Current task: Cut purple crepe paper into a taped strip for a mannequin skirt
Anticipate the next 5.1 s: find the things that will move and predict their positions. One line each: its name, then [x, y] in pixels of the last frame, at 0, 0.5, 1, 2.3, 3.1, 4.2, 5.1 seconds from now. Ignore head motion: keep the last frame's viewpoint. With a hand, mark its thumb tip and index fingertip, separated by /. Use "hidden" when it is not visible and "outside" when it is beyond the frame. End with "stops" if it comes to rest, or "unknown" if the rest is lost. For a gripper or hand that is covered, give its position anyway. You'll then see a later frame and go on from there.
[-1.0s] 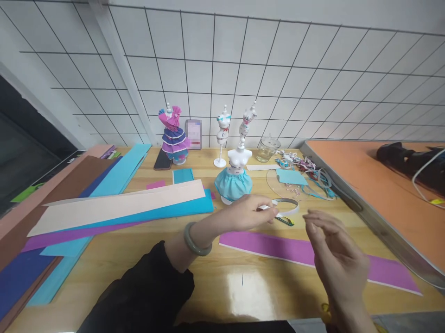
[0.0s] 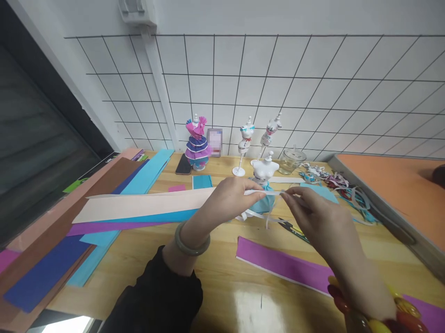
roll of white double-sided tape: [295, 229] [289, 231] hidden [352, 215] [296, 216] stops
long white tape backing strip: [259, 205] [253, 217] [226, 206] [196, 229] stops
yellow and black thread snips: [295, 230] [295, 230] [295, 230] [295, 230] [295, 232] [309, 235] [317, 235]
left hand: [265, 193]/[266, 198] [237, 198]/[221, 207] [219, 182]/[219, 179] [307, 241]/[310, 258] [287, 229]/[293, 220] [292, 239]/[298, 221] [292, 237]/[297, 229]
right hand: [286, 199]/[288, 197] [285, 227]/[285, 229] [285, 219]/[282, 217] [338, 234]/[338, 219] [316, 251]/[299, 237] [303, 227]/[300, 238] [324, 243]/[313, 240]

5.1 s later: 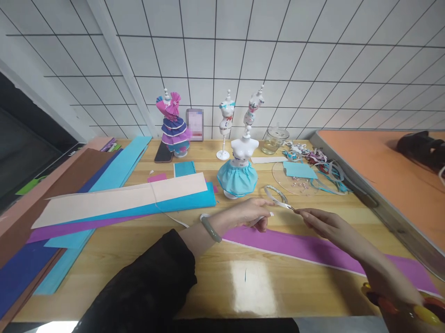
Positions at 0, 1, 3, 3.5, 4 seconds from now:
long white tape backing strip: [177, 220] [181, 220] hidden [321, 168] [321, 168]
left hand: [273, 215]/[279, 206] [289, 228]/[288, 230] [288, 232]/[293, 228] [287, 236]/[291, 235] [287, 236]/[292, 233]
right hand: [303, 217]/[293, 214] [294, 218]/[293, 226] unknown

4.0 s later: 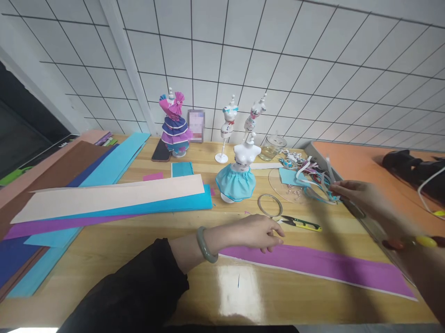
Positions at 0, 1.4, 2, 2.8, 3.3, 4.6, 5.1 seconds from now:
roll of white double-sided tape: [270, 205] [270, 205] [270, 205] [270, 205] [270, 205] [274, 201] [304, 192]
left hand: [282, 243]/[286, 240] [291, 218]/[286, 225] [287, 217]/[285, 220] [283, 227]/[284, 225] [280, 229]/[281, 227] [265, 218]/[269, 211] [270, 222]/[273, 212]
right hand: [330, 187]/[333, 191] [291, 226]/[291, 212] [301, 221]/[301, 208] [327, 206]/[333, 208] [331, 203]/[338, 207] [279, 212]/[276, 212] [300, 209]/[301, 208]

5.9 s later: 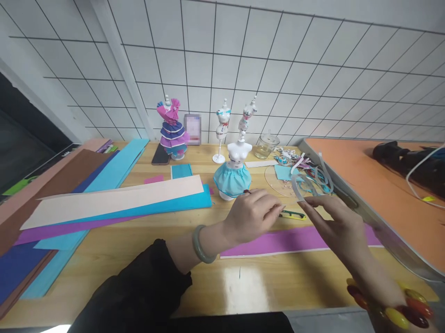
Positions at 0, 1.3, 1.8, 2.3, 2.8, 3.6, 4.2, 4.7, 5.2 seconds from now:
roll of white double-sided tape: [303, 188] [310, 170] [316, 169] [280, 171] hidden hidden hidden [254, 173] [257, 177]
purple crepe paper strip with taped edge: [300, 240] [271, 214] [269, 213] [267, 207] stops
left hand: [284, 207]/[280, 210] [258, 204]/[268, 208] [257, 199]/[266, 200] [252, 180]/[248, 183] [233, 168]/[231, 173] [233, 165]/[232, 166] [235, 165]/[233, 166] stops
right hand: [303, 207]/[304, 207] [297, 195]/[299, 194] [295, 195]/[297, 192] [279, 186]/[282, 179] [256, 170]/[258, 170] [253, 166]/[258, 167] [254, 166]/[259, 167] [254, 170]/[262, 173] [256, 171]/[263, 176]

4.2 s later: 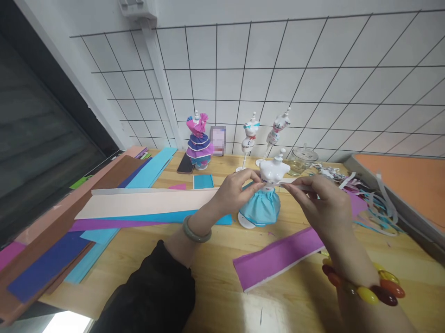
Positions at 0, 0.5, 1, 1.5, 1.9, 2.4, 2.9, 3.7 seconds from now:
roll of white double-sided tape: hidden [287, 199] [291, 205] [296, 211] [300, 217] [305, 225] [306, 226] [307, 229]
mini mannequin with light blue skirt: [264, 195] [261, 203] [262, 205] [269, 222] [276, 243] [265, 215] [272, 228] [279, 242]
left hand: [263, 185]/[260, 186] [265, 184]/[257, 186] [265, 185]/[257, 186] [275, 193]/[262, 192] [278, 202]/[266, 200] [272, 192]/[264, 193] [277, 200]/[268, 198] [281, 204]/[273, 201]
right hand: [286, 188]/[293, 190] [287, 193]/[296, 198] [289, 195]/[298, 202] [288, 199]/[291, 202] [293, 212]/[289, 211] [297, 211]/[309, 223] [296, 211]/[300, 218] [295, 222]/[289, 215]

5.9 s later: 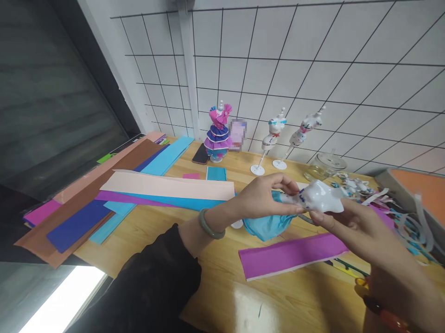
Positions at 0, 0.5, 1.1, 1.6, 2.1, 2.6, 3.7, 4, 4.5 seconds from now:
mini mannequin with light blue skirt: [289, 211] [292, 217] [300, 199] [301, 194] [302, 191] [287, 201] stops
left hand: [308, 215]/[300, 194] [310, 210]/[301, 205] [311, 203]/[303, 201] [306, 197]/[302, 197] [304, 196]/[305, 192] [296, 194]/[296, 189] [294, 191]/[290, 189] [294, 191]/[292, 185] [286, 186]/[284, 189]
right hand: [309, 216]/[307, 208] [313, 217]/[310, 202] [312, 210]/[325, 212] [311, 205]/[318, 203] [316, 202]/[313, 199] [304, 197]/[300, 197] [298, 196]/[295, 195] stops

